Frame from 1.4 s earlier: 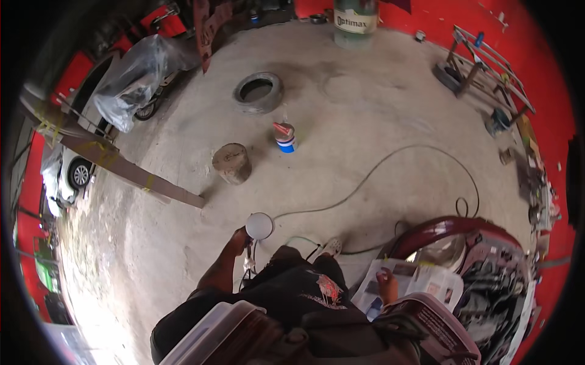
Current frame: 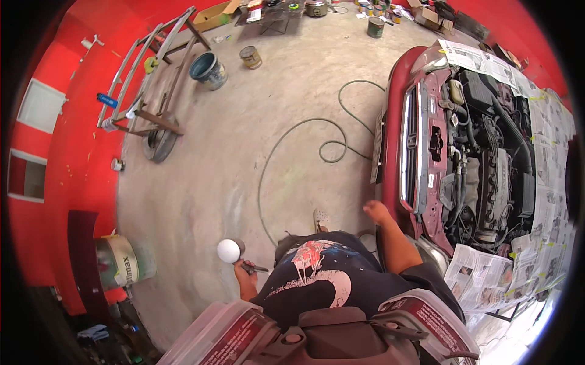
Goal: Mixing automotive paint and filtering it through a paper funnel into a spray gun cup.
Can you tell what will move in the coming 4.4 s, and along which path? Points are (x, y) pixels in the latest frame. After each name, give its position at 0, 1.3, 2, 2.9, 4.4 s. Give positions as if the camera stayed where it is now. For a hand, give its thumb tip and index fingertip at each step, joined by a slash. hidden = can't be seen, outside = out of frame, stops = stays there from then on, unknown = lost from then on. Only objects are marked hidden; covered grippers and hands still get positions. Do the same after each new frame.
spray gun with metal cup: (232, 255) (282, 13) outside outside outside
white spray cup lid: (229, 250) (278, 18) outside outside (378, 8)
green air hose: (279, 146) (367, 30) outside outside (360, 1)
left hand: (241, 259)/(241, 259) (283, 14)/(283, 16) outside outside outside
right hand: (364, 207)/(369, 205) (400, 56)/(403, 60) outside outside (399, 15)/(399, 16)

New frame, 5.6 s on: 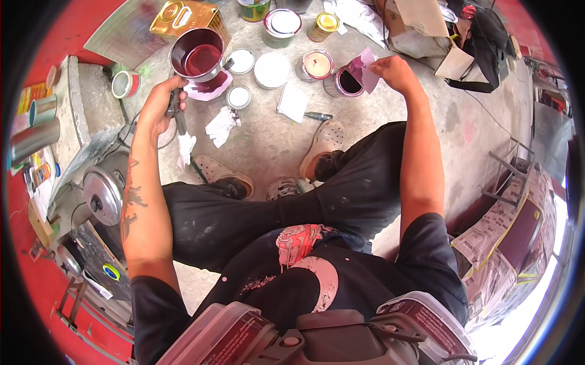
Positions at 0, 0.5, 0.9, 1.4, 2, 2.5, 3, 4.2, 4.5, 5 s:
spray gun with metal cup: (194, 62) (194, 64) (180, 59) (169, 63) (175, 67) (180, 69) (183, 66) (181, 65) (186, 64) (187, 63)
paint-stained paper funnel: (365, 69) (349, 75) (353, 78) (349, 73) stops
paint-smeared metal can lid: (282, 24) (282, 24) (282, 24) (282, 24) (282, 24) (277, 20) (287, 15) (317, 20) (288, 45) (279, 70)
small round white lid: (285, 22) (285, 22) (285, 22) (285, 22) hidden hidden hidden (318, 38) (305, 68) (307, 100)
green air hose: (197, 170) (197, 172) (195, 175) (187, 175) (179, 168) (176, 164) (177, 163) (181, 165) stops
left hand: (183, 80)/(188, 84) (181, 81)/(186, 84) (170, 81)/(175, 84) (159, 85)/(164, 87) (162, 87)/(166, 89) (162, 87)/(167, 88) (165, 84)/(169, 87) (168, 82)/(172, 85) (170, 80)/(174, 85) (172, 80)/(176, 85)
right hand: (374, 68)/(375, 66) (357, 87)/(363, 81) (355, 83)/(357, 77) (270, 106)/(271, 92) (272, 31)/(284, 5) (272, 29)/(282, 10) (282, 19)/(290, 15) (332, 27)/(324, 26) (311, 50)/(302, 53) (303, 87)/(300, 87)

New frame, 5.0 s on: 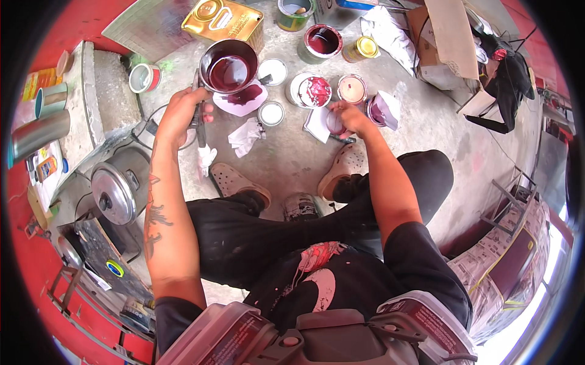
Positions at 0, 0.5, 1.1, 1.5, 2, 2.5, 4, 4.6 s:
spray gun with metal cup: (224, 73) (221, 75) (224, 83) (238, 75) (226, 77) (206, 86) (201, 74) (211, 71)
paint-stained paper funnel: (241, 98) (241, 98) (241, 98) (241, 98) (241, 98) (241, 98) (401, 94) (346, 88)
green can of maroon paint: (321, 44) (321, 44) (320, 41) (348, 35) (339, 45) (315, 45) (318, 50) (318, 50)
green air hose: (213, 182) (213, 180) (212, 187) (212, 191) (211, 196) (201, 192) (211, 196) (215, 194)
left hand: (207, 90)/(209, 95) (202, 93)/(206, 97) (203, 98)/(209, 98) (214, 94)/(218, 96) (204, 100)/(209, 103) (184, 107)/(190, 111) (188, 102)/(192, 102) (197, 97)/(200, 99)
right hand: (334, 109)/(330, 108) (337, 99)/(346, 80) (309, 51)/(338, 24) (336, 50)/(368, 16) (332, 60)/(356, 26) (309, 57)/(326, 28) (418, 104)/(418, 99) (358, 102)/(363, 94)

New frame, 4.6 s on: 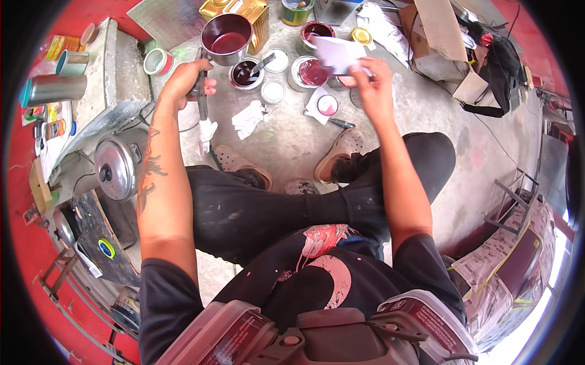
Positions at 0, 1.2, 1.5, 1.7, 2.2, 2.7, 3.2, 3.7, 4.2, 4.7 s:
spray gun with metal cup: (222, 45) (217, 48) (228, 44) (234, 46) (258, 66) (213, 89) (223, 83) (244, 84) (269, 97) (270, 106)
paint-stained paper funnel: hidden hidden (390, 88) (419, 73) (283, 18) (234, 47) (229, 51) (254, 49) (282, 60) (289, 73)
paint-stained paper funnel: (338, 54) (246, 70) stops
green can of maroon paint: (316, 35) (316, 35) (316, 35) (316, 35) (316, 35) (316, 35) (314, 33) outside outside outside
left hand: (208, 65)/(210, 70) (204, 66)/(208, 72) (213, 63)/(216, 69) (221, 64)/(220, 70) (244, 71)/(246, 77) (214, 69)/(220, 73) (212, 72)/(221, 72) (223, 76)/(229, 79) (242, 81)/(246, 81) (245, 83)/(252, 78)
right hand: (351, 70)/(355, 64) (363, 80)/(375, 64) (397, 98)/(402, 93) (420, 89)/(426, 86) (315, 63)/(304, 43) (341, 58)/(373, 42) (306, 50)/(328, 20) (334, 22)/outside (365, 45)/outside (352, 47)/outside

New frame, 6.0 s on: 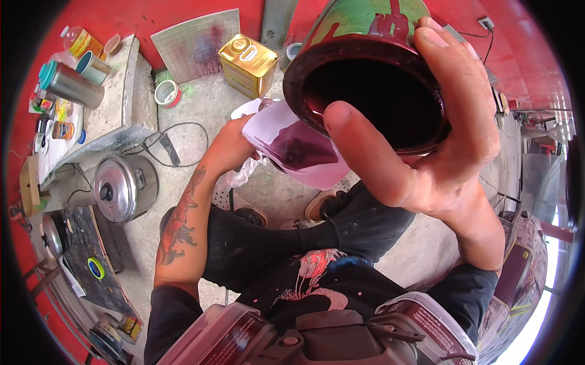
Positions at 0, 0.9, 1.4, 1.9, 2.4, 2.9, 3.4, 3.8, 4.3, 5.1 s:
spray gun with metal cup: (267, 109) hidden hidden (264, 122) (269, 111) (267, 110) (245, 159) stops
paint-stained paper funnel: (294, 144) (272, 151) (267, 150) (286, 170) (297, 158) (302, 149) (304, 144) (305, 141) (305, 139) (304, 136)
green can of maroon paint: hidden hidden hidden hidden hidden hidden hidden hidden (372, 67) (379, 58)

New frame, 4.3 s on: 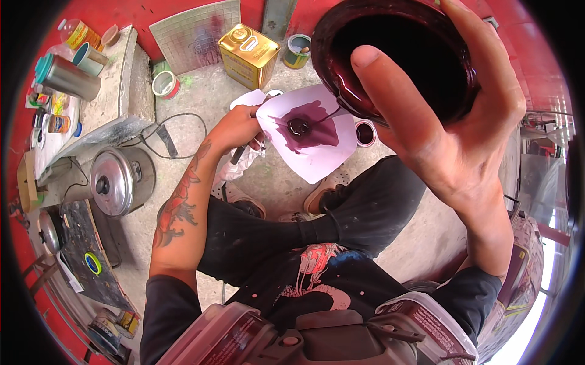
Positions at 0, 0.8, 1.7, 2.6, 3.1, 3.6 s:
spray gun with metal cup: (243, 151) (242, 150) (244, 140) (233, 127) (261, 99) (288, 100)
paint-stained paper funnel: (307, 131) (305, 128) (295, 113) (274, 91) (288, 71) (313, 65)
green can of maroon paint: (394, 58) (401, 51) (399, 36) (323, 79) hidden hidden
green air hose: (224, 192) (223, 191) (232, 179) (231, 167) (225, 185) (220, 188)
left hand: (268, 120)/(272, 123) (269, 119)/(270, 125) (265, 108)/(267, 109) (245, 92)/(245, 97) (257, 98)/(255, 107) (261, 110)/(259, 115)
right hand: (385, 99)/(417, 32) (388, 79)/(428, 2) (410, 50)/(450, 1) (318, 86)/(335, 65) (324, 96)/(323, 86) (353, 99)/(352, 94)

